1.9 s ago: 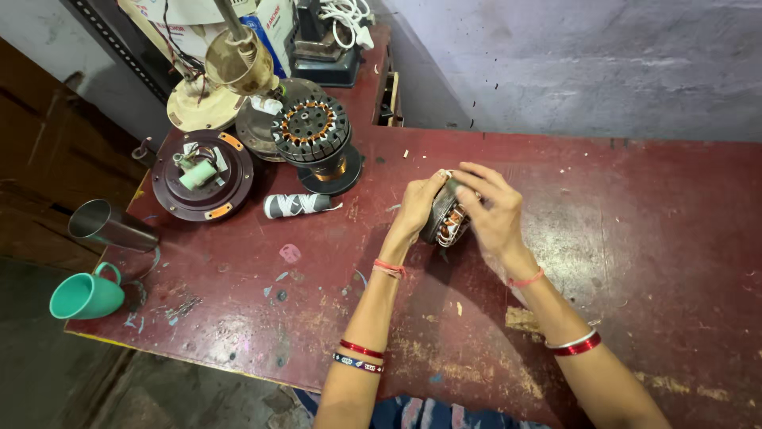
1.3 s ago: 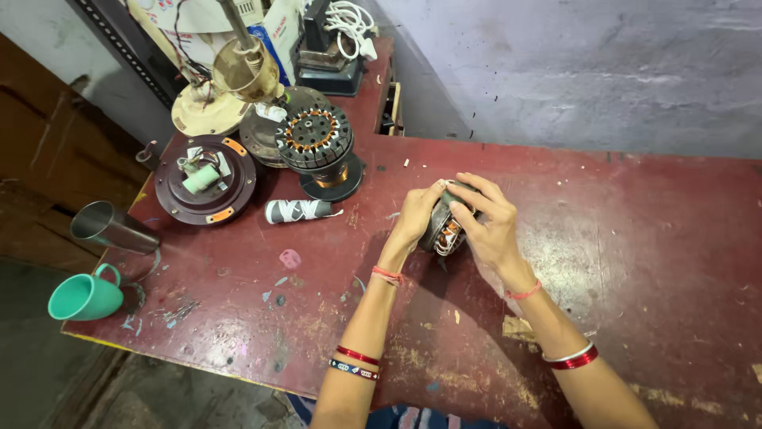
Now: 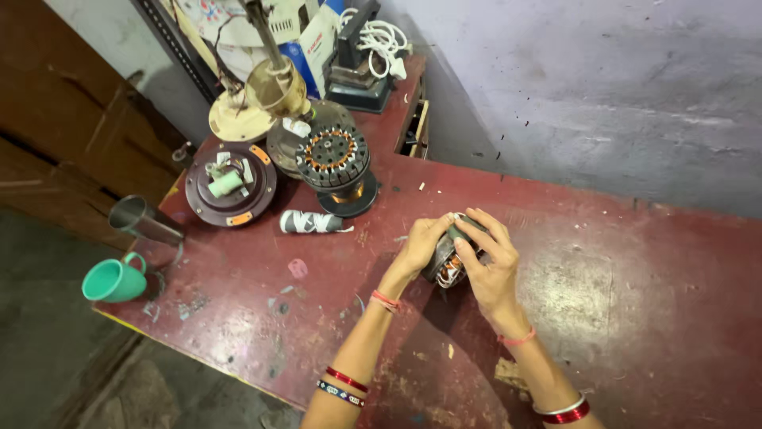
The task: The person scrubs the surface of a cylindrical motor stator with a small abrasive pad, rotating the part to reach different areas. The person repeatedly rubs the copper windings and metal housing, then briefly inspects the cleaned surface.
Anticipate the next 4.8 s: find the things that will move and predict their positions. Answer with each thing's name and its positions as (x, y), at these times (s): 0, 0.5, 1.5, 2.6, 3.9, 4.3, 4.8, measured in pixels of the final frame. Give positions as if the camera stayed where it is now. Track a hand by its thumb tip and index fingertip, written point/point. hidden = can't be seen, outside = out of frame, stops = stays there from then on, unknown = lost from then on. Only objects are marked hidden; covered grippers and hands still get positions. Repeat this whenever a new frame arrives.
small dark abrasive pad: (462, 231) (455, 231) (451, 226) (458, 232) (450, 234) stops
right hand: (457, 240)/(459, 219) (451, 240)/(452, 219) (453, 235)/(453, 217) (453, 241)/(455, 221) (443, 248)/(445, 227) (435, 252)/(438, 233) (453, 242)/(455, 222)

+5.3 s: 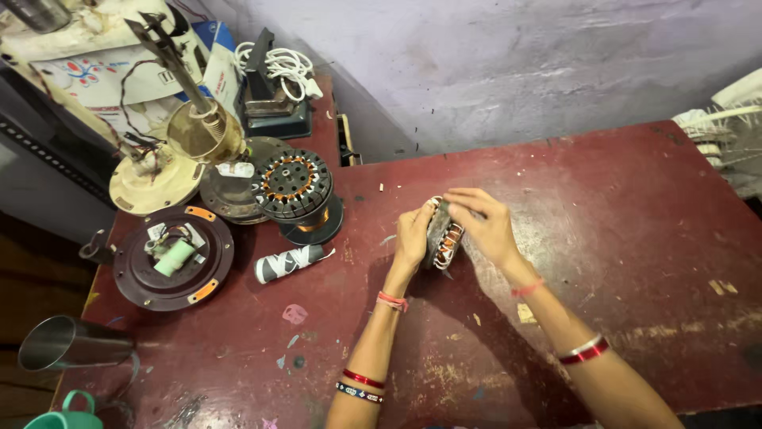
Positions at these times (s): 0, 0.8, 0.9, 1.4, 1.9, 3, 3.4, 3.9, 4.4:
right hand: (452, 209)/(447, 194) (441, 224)/(437, 205) (445, 212)/(440, 197) (445, 213)/(441, 199) (443, 231)/(439, 210) (447, 215)/(442, 198) (443, 219)/(438, 202) (442, 220)/(438, 203) (445, 217)/(443, 198)

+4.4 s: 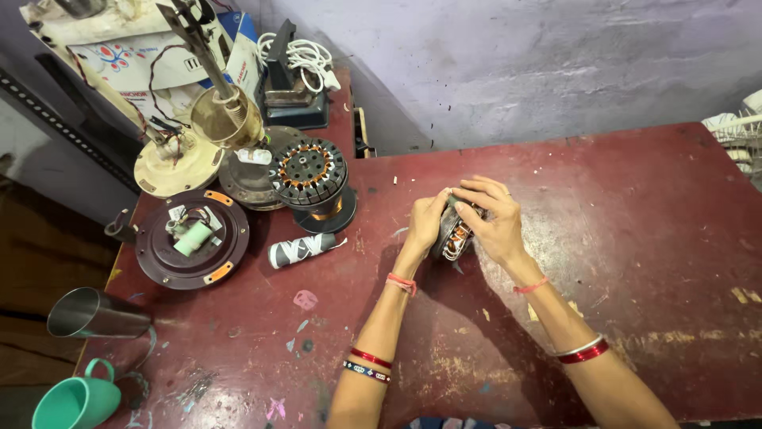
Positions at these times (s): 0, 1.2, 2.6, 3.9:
small dark abrasive pad: (457, 200) (468, 197) (465, 204) (503, 204)
right hand: (459, 205)/(458, 187) (465, 198)/(463, 184) (458, 214)/(464, 190) (517, 201)/(502, 203)

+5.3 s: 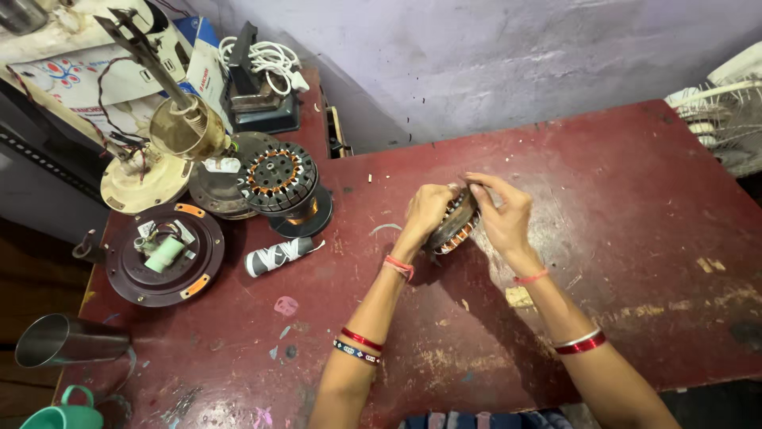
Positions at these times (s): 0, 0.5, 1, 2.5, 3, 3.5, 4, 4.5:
small motor stator with copper windings and white ties: (454, 222) (448, 227) (448, 228) (446, 224) (435, 221) stops
small dark abrasive pad: (469, 184) (489, 188) (494, 194) (461, 201) (451, 203) stops
left hand: (454, 188)/(453, 203) (453, 189)/(454, 211) (454, 195)/(447, 217) (446, 190)/(459, 203) (444, 188)/(458, 200) (441, 191)/(454, 202) (431, 190)/(448, 199) (431, 192)/(447, 196)
right hand: (476, 187)/(472, 174) (490, 194)/(486, 181) (495, 198)/(492, 185) (453, 213)/(456, 202) (433, 243)/(436, 232) (436, 233)/(439, 224) (442, 216)/(449, 205) (433, 229)/(436, 220)

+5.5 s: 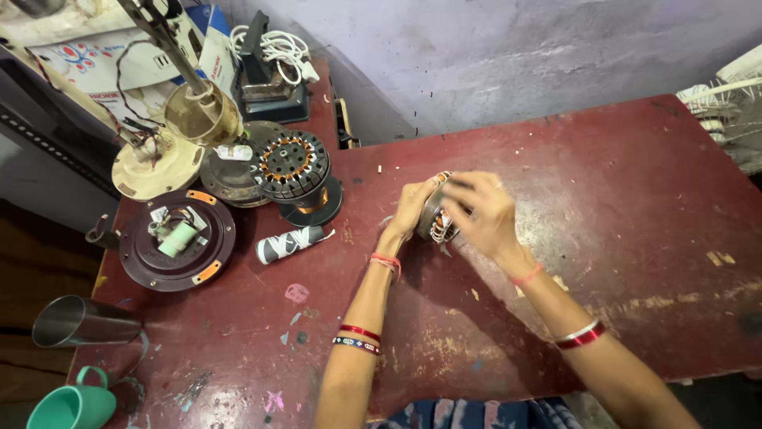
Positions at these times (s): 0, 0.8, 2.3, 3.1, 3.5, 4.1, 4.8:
right hand: (447, 201)/(449, 187) (441, 217)/(439, 203) (443, 215)/(439, 204) (461, 183)/(457, 170) (459, 190)/(454, 174) (447, 201)/(441, 187) (443, 200)/(440, 186)

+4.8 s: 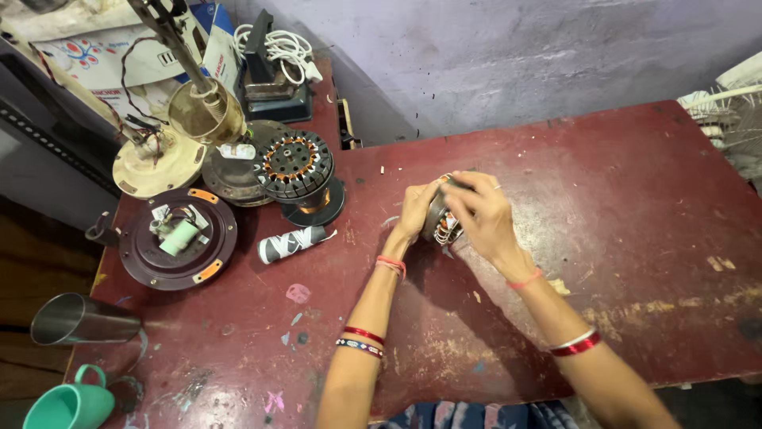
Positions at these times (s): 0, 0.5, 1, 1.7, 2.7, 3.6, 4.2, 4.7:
small motor stator with copper windings and white ties: (443, 213) (443, 213) (441, 214) (442, 213) (447, 215) (444, 218) (460, 213) (453, 213)
small dark abrasive pad: (456, 186) (459, 189) (466, 185) (464, 187) (456, 184) (511, 229) (511, 222) (512, 197)
left hand: (436, 181)/(451, 192) (437, 183)/(453, 192) (438, 184)/(455, 189) (437, 186)/(453, 187) (437, 187)/(451, 194) (444, 178)/(452, 196) (452, 179)/(462, 197) (444, 187)/(456, 193)
right hand: (449, 201)/(446, 187) (440, 225)/(436, 212) (445, 208)/(442, 199) (445, 216)/(440, 206) (463, 190)/(454, 178) (519, 213)/(514, 208) (519, 209)/(514, 204) (510, 202)/(515, 185)

